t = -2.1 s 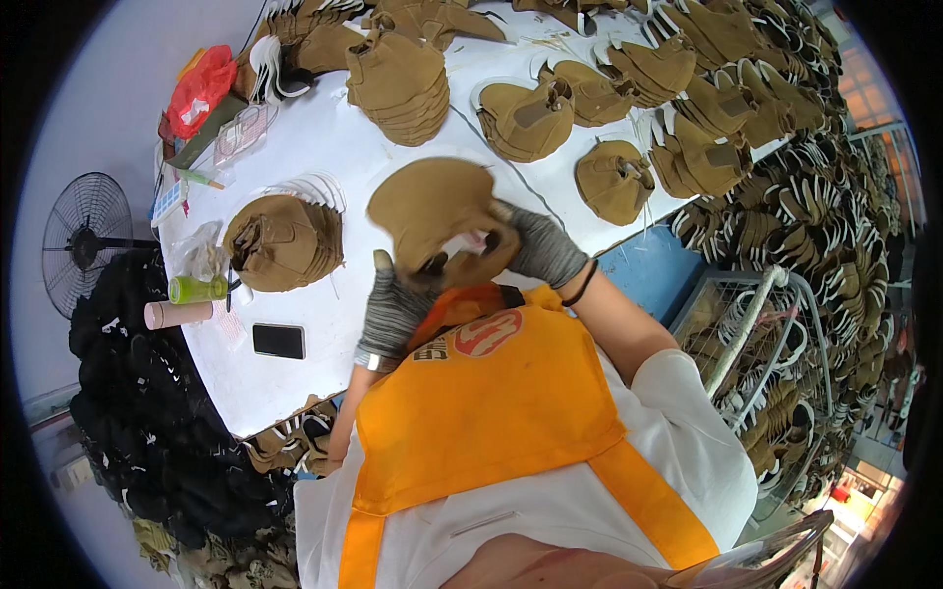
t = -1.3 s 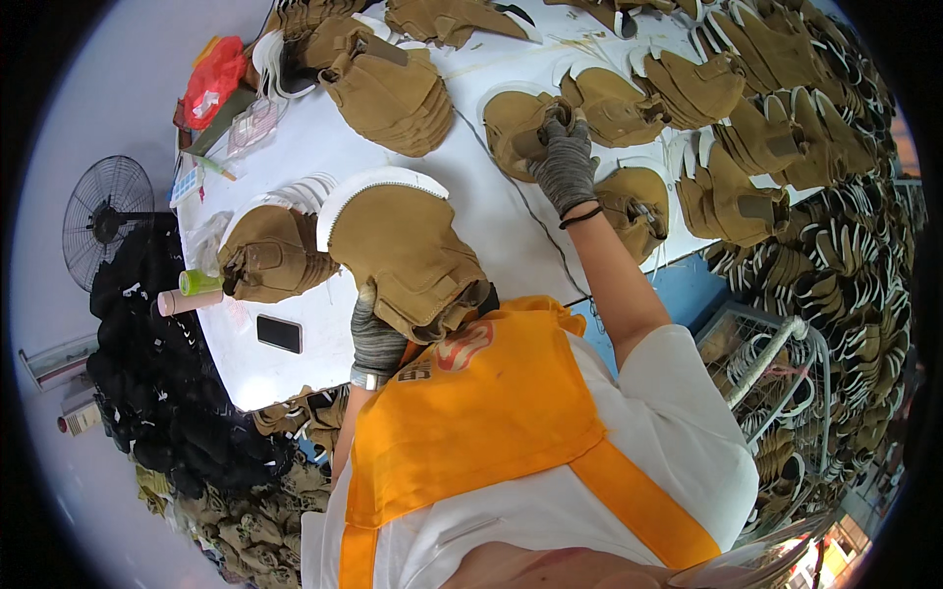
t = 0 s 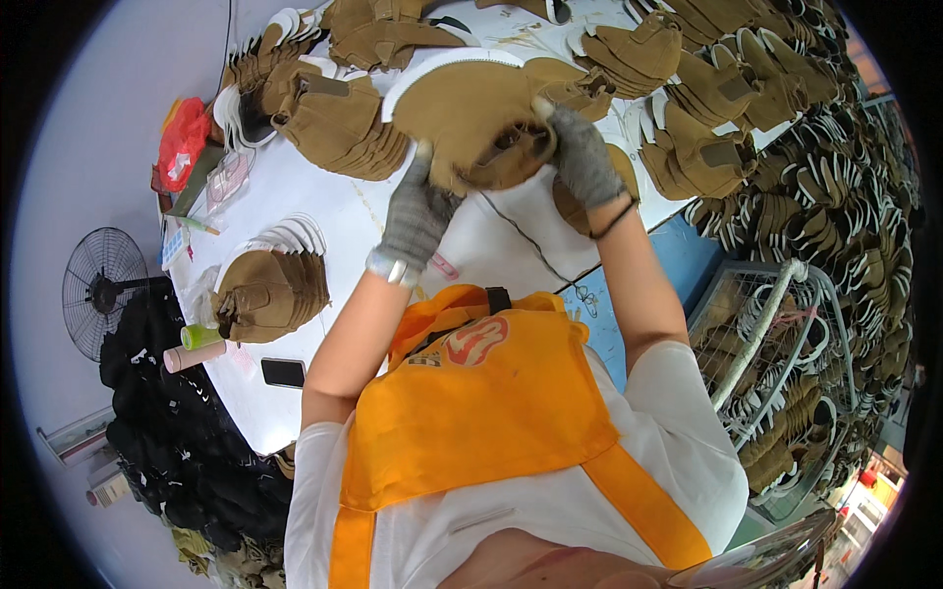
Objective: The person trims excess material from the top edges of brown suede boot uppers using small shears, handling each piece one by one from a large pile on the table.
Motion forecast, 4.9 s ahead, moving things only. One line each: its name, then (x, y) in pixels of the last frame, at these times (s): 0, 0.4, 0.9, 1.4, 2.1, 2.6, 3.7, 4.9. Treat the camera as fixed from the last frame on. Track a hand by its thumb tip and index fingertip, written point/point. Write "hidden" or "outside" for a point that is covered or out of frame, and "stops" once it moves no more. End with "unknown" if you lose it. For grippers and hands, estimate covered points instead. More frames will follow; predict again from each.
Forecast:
brown suede boot upper: (469, 121) (486, 130) (481, 138) (489, 141) (507, 135) (496, 129) (484, 129) (484, 129)
left hand: (416, 143)/(448, 141) (455, 132)/(467, 140) (448, 155)/(455, 154) (451, 157)/(454, 161) (515, 149)/(512, 108) (501, 183)/(519, 143) (482, 312)/(489, 293) (522, 294)/(523, 278)
right hand: (546, 105)/(527, 106) (527, 94)/(530, 107) (517, 106)/(522, 123) (589, 100)/(585, 94) (596, 226)/(612, 187) (601, 220)/(618, 188) (495, 153)/(513, 112) (517, 134)/(535, 97)

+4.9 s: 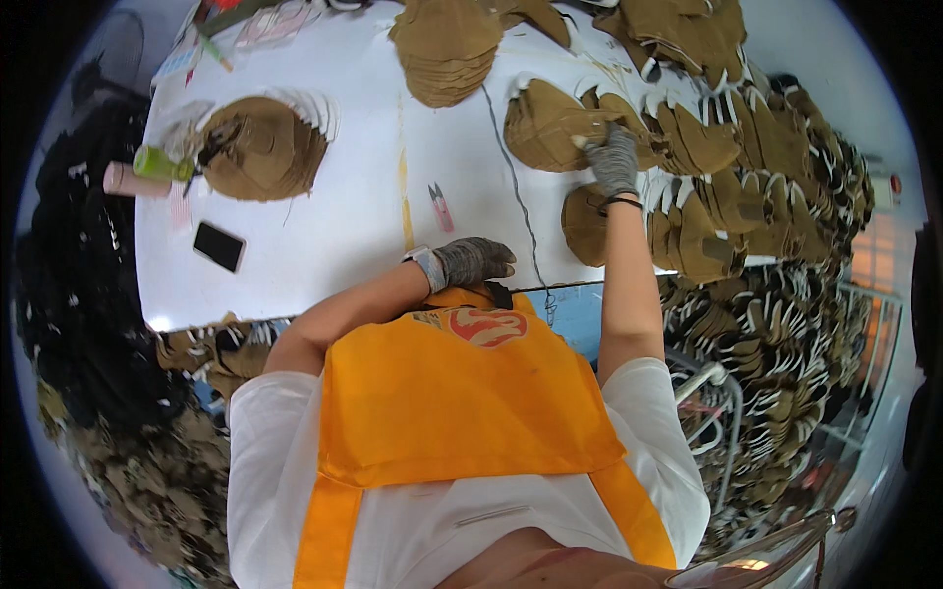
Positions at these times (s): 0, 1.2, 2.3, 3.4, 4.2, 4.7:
small bunch of brown boot uppers: (625, 121) (626, 128) (659, 139) (581, 117) (518, 90) (682, 113)
left hand: (508, 274)/(510, 262) (496, 279)/(499, 268) (479, 260)/(479, 253) (523, 123)/(534, 90) (461, 90)/(497, 77) (645, 66)/(661, 86)
right hand: (574, 141)/(604, 122) (557, 128)/(586, 107) (680, 169)/(691, 165) (614, 222)/(723, 205) (711, 236)/(691, 185) (693, 167)/(695, 129)

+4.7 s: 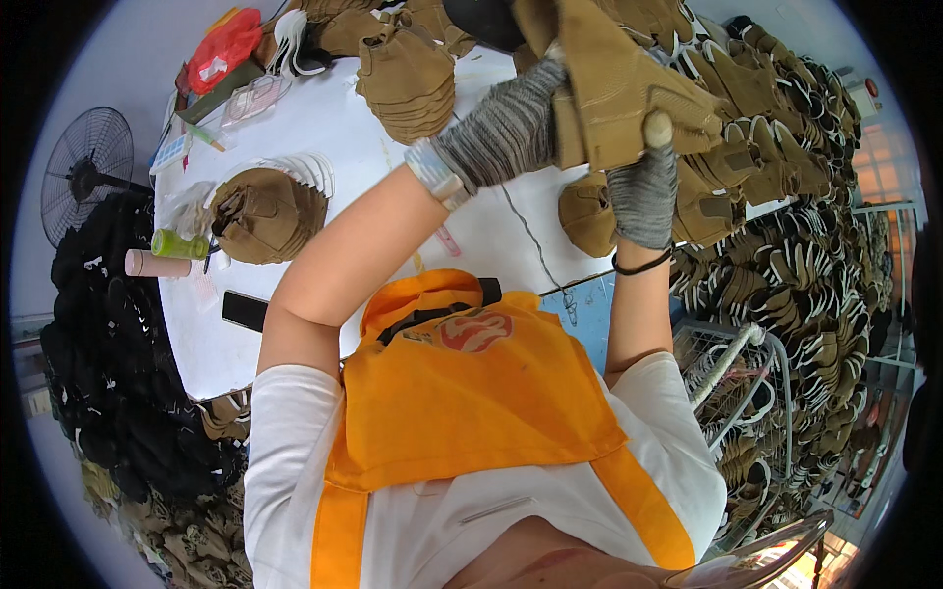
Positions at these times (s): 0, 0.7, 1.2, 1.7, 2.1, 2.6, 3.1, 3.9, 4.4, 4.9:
small bunch of brown boot uppers: (619, 81) (647, 97) (582, 120) (587, 115) stops
left hand: (564, 50)/(593, 63) (469, 189)/(478, 198) (517, 224)/(520, 231) (504, 229)/(508, 235) (488, 232)/(495, 236) (497, 230)/(504, 235) (485, 229)/(494, 232) (504, 231)/(510, 239) (506, 215)/(506, 207) (527, 154)/(521, 125)
right hand: (643, 126)/(643, 93) (651, 101)/(668, 95) (589, 148)/(609, 128) (546, 153)/(564, 121) (506, 140)/(525, 107) (539, 129)/(549, 114) (680, 76)/(693, 83) (593, 133)/(609, 117) (633, 135)/(647, 130) (609, 139)/(629, 120)

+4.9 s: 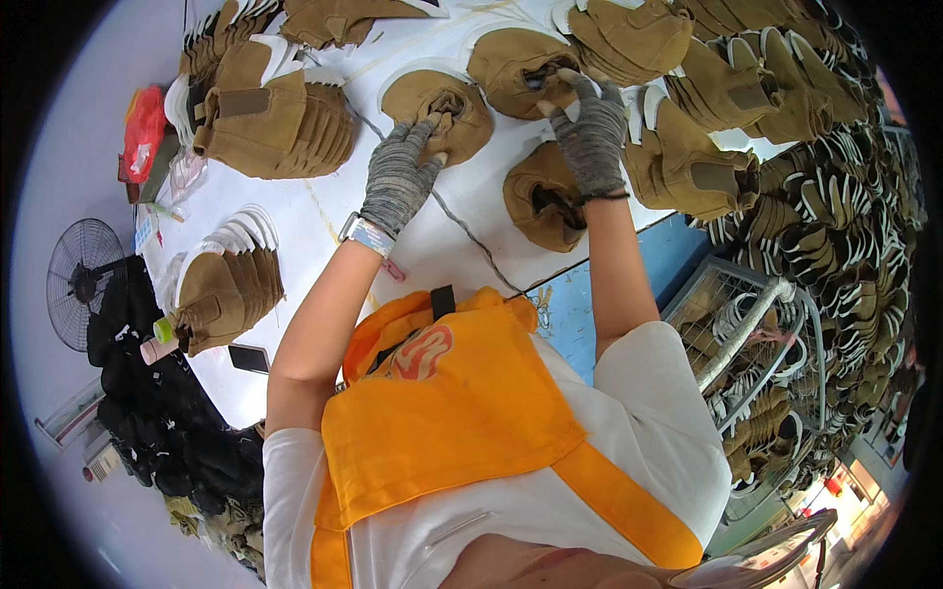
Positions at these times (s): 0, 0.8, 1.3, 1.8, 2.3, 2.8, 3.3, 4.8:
brown suede boot upper: (438, 116) (401, 114) (392, 111) (393, 121) (422, 120) (436, 121) stops
stack of brown boot uppers: (228, 294) (228, 294) (228, 294) (228, 294) (228, 294) (228, 294) (228, 294) (199, 279)
left hand: (440, 157)/(425, 122) (360, 128)/(338, 119) (340, 127)/(338, 116) (335, 143)/(342, 140) (422, 155)/(410, 143) (456, 194)/(439, 157) (303, 288)/(276, 278) (144, 291)/(129, 284)
right hand: (544, 108)/(567, 74) (560, 82)/(582, 67) (461, 130)/(473, 112) (458, 122)/(446, 121) (542, 91)/(565, 61) (543, 86)/(560, 55) (570, 75)/(588, 61) (236, 277)/(246, 266)

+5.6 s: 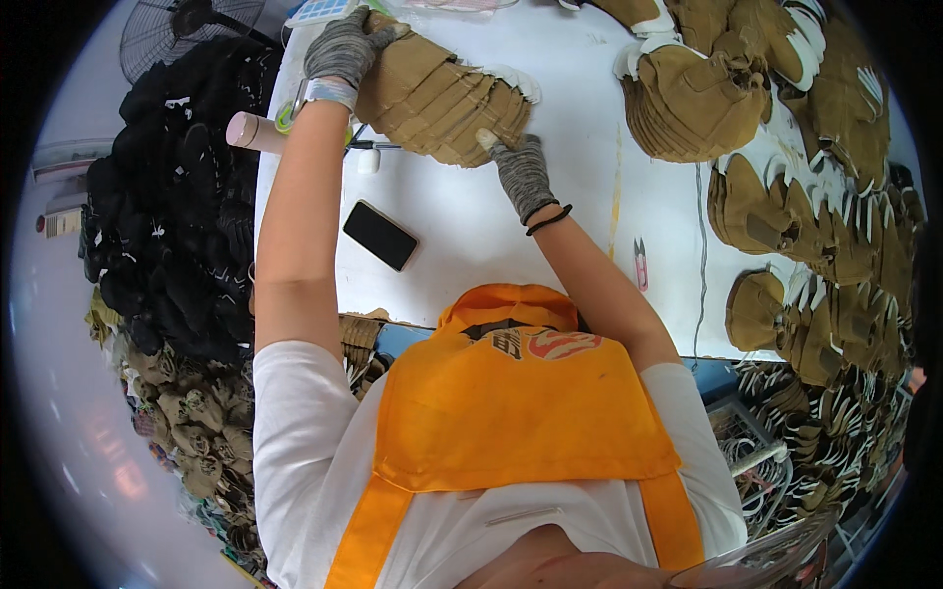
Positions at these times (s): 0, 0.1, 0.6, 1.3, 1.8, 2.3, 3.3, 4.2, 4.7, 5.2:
stack of brown boot uppers: (439, 97) (437, 99) (431, 94) (498, 123) (540, 149) (541, 160) (490, 125) (482, 118) (484, 119) (598, 187)
brown suede boot upper: (712, 97) (712, 97) (712, 97) (712, 97) (712, 97) (712, 97) (712, 97) (696, 90) (874, 142) (855, 260)
small pink shears: (641, 264) (641, 264) (641, 264) (641, 264) (641, 264) (641, 264) (680, 256) (692, 273) stops
left hand: (394, 32)/(363, 10) (397, 34)/(364, 12) (414, 23)/(384, 19) (499, 106)/(500, 46) (530, 101)/(532, 60) (537, 111)/(540, 77) (491, 133)/(437, 92) (486, 127)/(428, 87) (481, 129)/(431, 90) (687, 266)/(683, 214)
right hand: (477, 138)/(498, 134) (492, 130)/(535, 113) (480, 132)/(473, 111) (495, 173)/(507, 121) (503, 277)/(508, 250) (538, 319)/(548, 295) (665, 290)/(679, 264) (715, 78)/(726, 54) (905, 243)/(901, 222) (858, 362)/(859, 337)

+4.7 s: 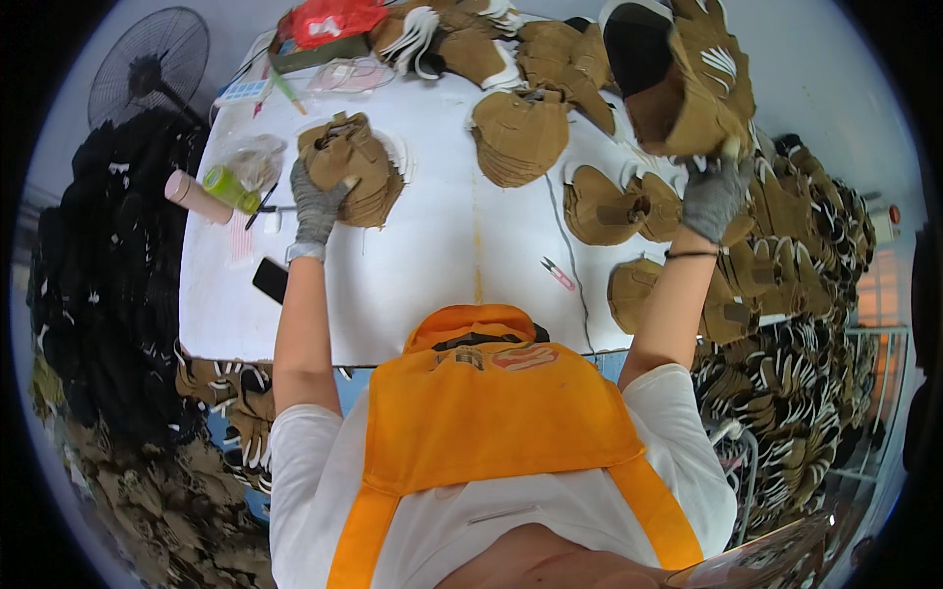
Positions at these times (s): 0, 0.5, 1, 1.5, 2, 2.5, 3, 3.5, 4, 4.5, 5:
stack of brown boot uppers: (352, 169) (461, 178) stops
brown suede boot upper: (678, 85) (705, 198) (603, 204) (575, 192) (571, 202) (561, 204) (567, 201) (541, 177) (548, 236) (493, 228) (503, 238)
left hand: (353, 181)/(317, 154) (508, 232)/(500, 198) (602, 228)/(600, 199) (579, 229)/(585, 193) (559, 214)/(574, 199) (566, 228)/(562, 198) (587, 252)/(579, 207) (571, 253)/(557, 200) (571, 248)/(556, 202) (511, 227)/(491, 178) (527, 227)/(471, 158)
right hand: (732, 141)/(729, 133) (746, 275)/(740, 259) (647, 269)/(678, 240) (623, 280)/(674, 231) (637, 267)/(679, 231) (651, 270)/(652, 256) (709, 276)/(701, 266) (696, 266)/(696, 251) (632, 278)/(629, 263) (603, 281)/(593, 269) (574, 259)/(588, 248)

